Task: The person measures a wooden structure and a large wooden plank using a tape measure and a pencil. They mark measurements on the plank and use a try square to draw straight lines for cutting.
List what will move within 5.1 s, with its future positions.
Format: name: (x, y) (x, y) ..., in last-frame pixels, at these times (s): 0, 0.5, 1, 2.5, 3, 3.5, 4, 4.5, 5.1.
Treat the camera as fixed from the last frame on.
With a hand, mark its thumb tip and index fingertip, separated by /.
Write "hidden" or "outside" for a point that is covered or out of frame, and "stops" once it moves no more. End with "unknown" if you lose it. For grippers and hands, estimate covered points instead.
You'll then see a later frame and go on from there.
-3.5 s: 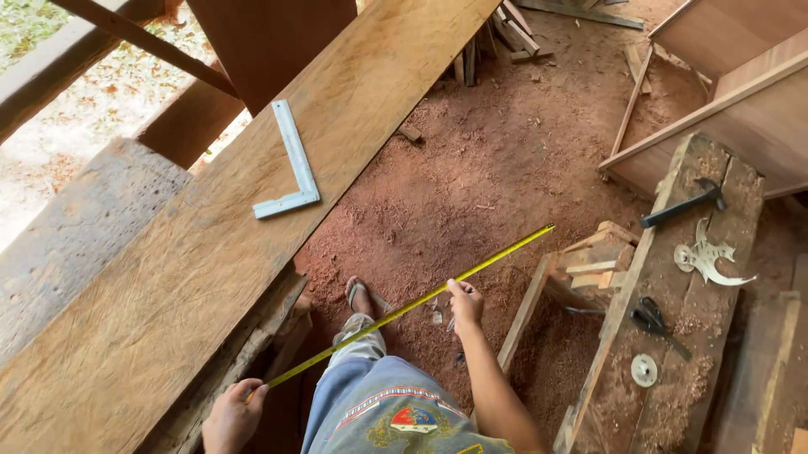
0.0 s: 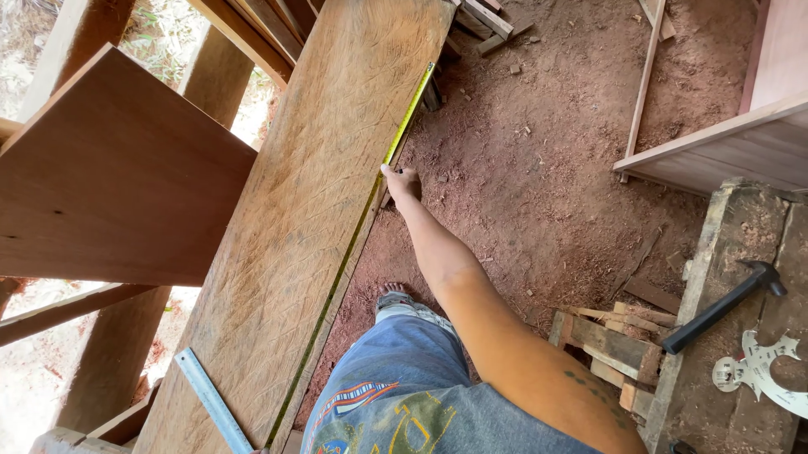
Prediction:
tape measure with yellow blade: (350, 252) (352, 253) (357, 258) (330, 300) (318, 316) (300, 358) (265, 453) (285, 445) outside
slim grey marking pen: hidden hidden hidden (423, 193) (377, 302) (326, 422) (326, 430) (331, 442) outside
right hand: (383, 167)/(395, 179) (385, 168)/(397, 181) (389, 168)/(396, 179) (387, 153)/(407, 158) (348, 274)/(357, 277) (278, 403)/(297, 400) (273, 410)/(293, 406) (291, 418)/(298, 419) (303, 436)/(306, 434)

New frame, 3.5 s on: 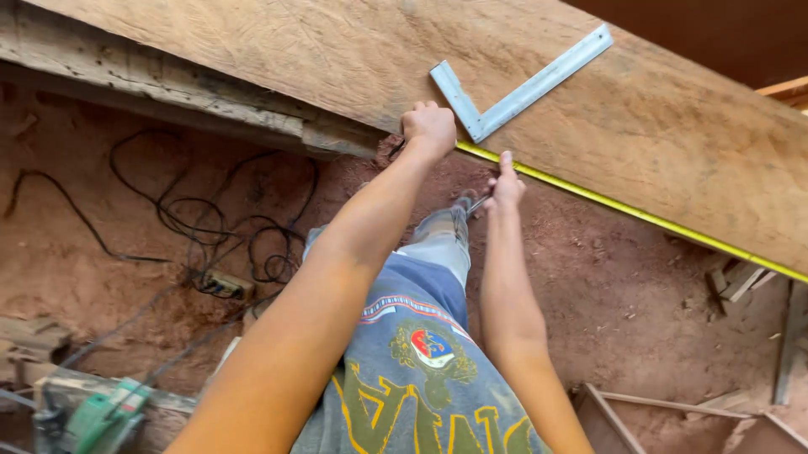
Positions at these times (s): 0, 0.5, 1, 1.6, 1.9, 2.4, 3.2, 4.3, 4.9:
tape measure with yellow blade: (593, 197) (472, 151) (506, 187) (331, 182) (172, 140) (132, 94) (199, 64) (219, 68) (215, 67)
slim grey marking pen: (478, 204) (475, 207) (468, 215) (467, 234) (314, 191) (283, 167) (336, 127) stops
left hand: (441, 134)/(432, 124) (262, 80)/(252, 77) (308, 143)/(303, 134) (16, 105)/(16, 102) outside outside outside outside outside
right hand: (505, 152)/(499, 170) (501, 149)/(496, 167) (493, 171)/(489, 177) (516, 206)/(513, 207) (358, 160)/(354, 162) (323, 126)/(320, 131) (336, 104)/(329, 117) stops

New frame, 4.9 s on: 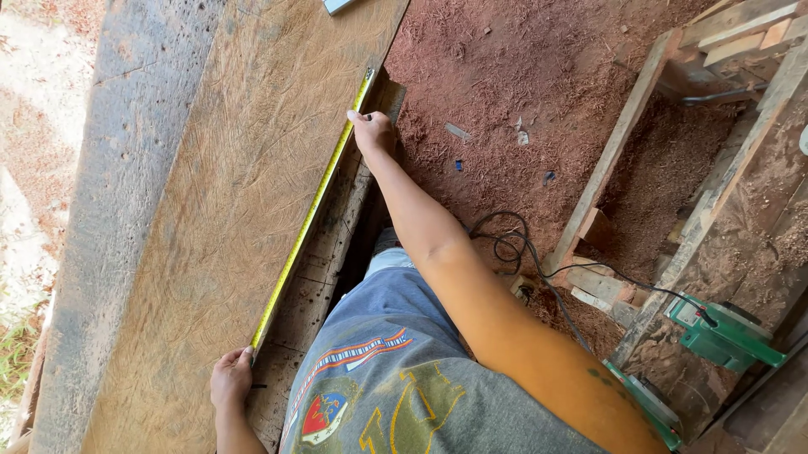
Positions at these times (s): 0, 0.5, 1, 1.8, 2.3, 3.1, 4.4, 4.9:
tape measure with yellow blade: (313, 212) (314, 211) (316, 213) (306, 243) (297, 244) (279, 278) (257, 345) (224, 424)
slim grey marking pen: (367, 117) (367, 118) (371, 119) (404, 145) (397, 146) (325, 324) stops
left hand: (251, 346)/(246, 349) (252, 346)/(247, 350) (254, 348)/(250, 349) (237, 403)/(236, 405) (230, 398)/(229, 401) (234, 392)/(231, 393) outside outside
right hand: (349, 113)/(359, 124) (350, 112)/(360, 127) (354, 113)/(364, 126) (361, 97)/(369, 103) (353, 95)/(365, 106) (274, 298)/(287, 299) (269, 314)/(282, 305) (273, 310)/(288, 300)

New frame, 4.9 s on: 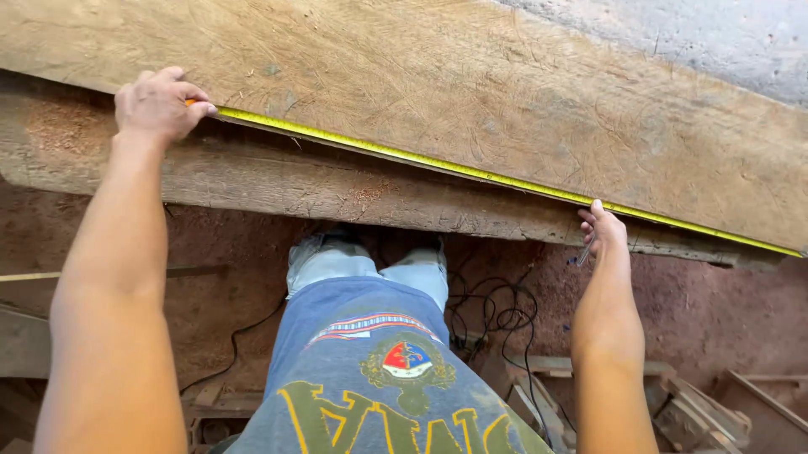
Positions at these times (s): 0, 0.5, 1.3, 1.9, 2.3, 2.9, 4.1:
tape measure with yellow blade: (480, 174) (473, 176) (462, 175) (472, 177) (468, 176) (465, 180) (460, 176)
slim grey marking pen: (585, 253) (577, 258) (580, 255) (480, 206) (384, 159) (389, 167) (375, 170)
left hand: (214, 113)/(205, 106) (216, 109)/(205, 103) (216, 119)/(204, 112) (213, 105)/(213, 101) (213, 105)/(198, 83) (201, 102)/(193, 81) (209, 109)/(186, 90)
right hand: (595, 199)/(590, 205) (591, 202)/(587, 208) (590, 202)/(585, 209) (528, 205)/(508, 202) (385, 153)/(380, 146) (375, 146)/(374, 142) (357, 158)/(362, 154)

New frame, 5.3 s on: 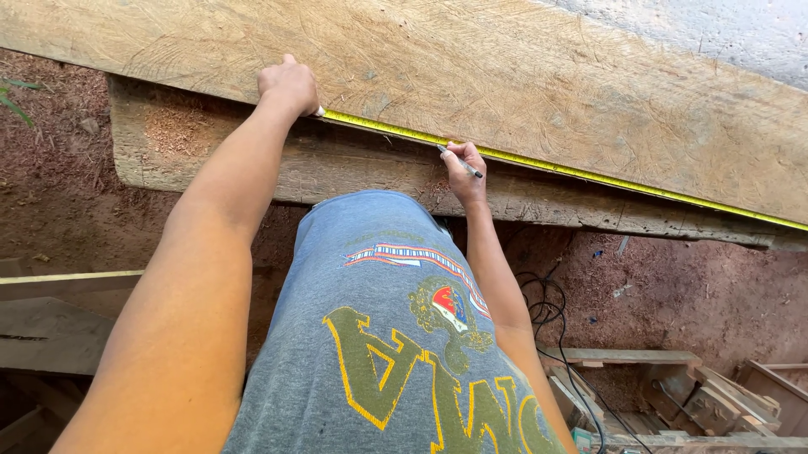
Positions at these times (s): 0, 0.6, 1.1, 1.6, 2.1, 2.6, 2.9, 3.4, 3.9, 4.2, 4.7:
tape measure with yellow blade: (543, 165) (550, 164) (522, 208) (466, 259) (525, 322) (578, 328) (632, 287) (661, 229) (613, 265) (613, 309) (564, 340)
slim grey marking pen: (462, 163) (455, 192) (488, 229) (536, 287) (577, 338) (614, 383) (643, 324) (675, 297) outside outside outside
left hand: (314, 112)/(293, 95) (313, 105)/(302, 94) (314, 193)/(307, 188) (334, 195)/(328, 187) (486, 272)/(477, 267) (516, 274)/(502, 261) (602, 288)/(600, 258) (654, 234)/(635, 212) (611, 263)/(589, 252) (608, 298)/(587, 291) (624, 320)/(608, 320)
right hand: (445, 151)/(447, 149) (433, 182)/(431, 175) (484, 203)/(475, 200) (545, 282)/(541, 281) (551, 340)/(549, 336) (624, 366)/(621, 365) (646, 309)/(643, 306) (682, 286)/(676, 279) outside outside (802, 185)/outside

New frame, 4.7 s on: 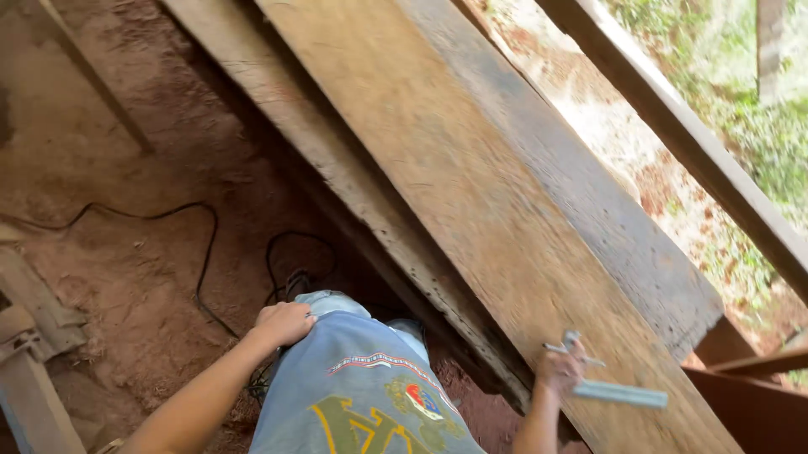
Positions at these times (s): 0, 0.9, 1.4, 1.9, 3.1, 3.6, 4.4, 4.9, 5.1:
tape measure with yellow blade: (243, 283) (109, 257) (77, 133) (169, 47) outside stops
metal try square: (602, 391) (362, 188) (310, 55) (333, 18) outside outside outside outside outside
slim grey marking pen: (574, 354) (334, 193) (279, 89) (340, 89) hidden (271, 180) (316, 125) (316, 125) (275, 99)
long wide wooden plank: (505, 221) (505, 221) (505, 221) (505, 221) outside outside (322, 10) outside outside
left hand: (313, 318)/(305, 317) (101, 234)/(118, 240) (61, 114)/(83, 122) (179, 61)/(187, 56) outside outside outside outside (251, 43)/(289, 32)
right hand: (561, 343)/(573, 337) (328, 183)/(336, 162) (269, 95)/(266, 73) (322, 87)/(345, 73) (244, 151)/(269, 163) (267, 161)/(284, 174) (316, 115)/(324, 128) (315, 106)/(326, 121) (281, 91)/(289, 100)

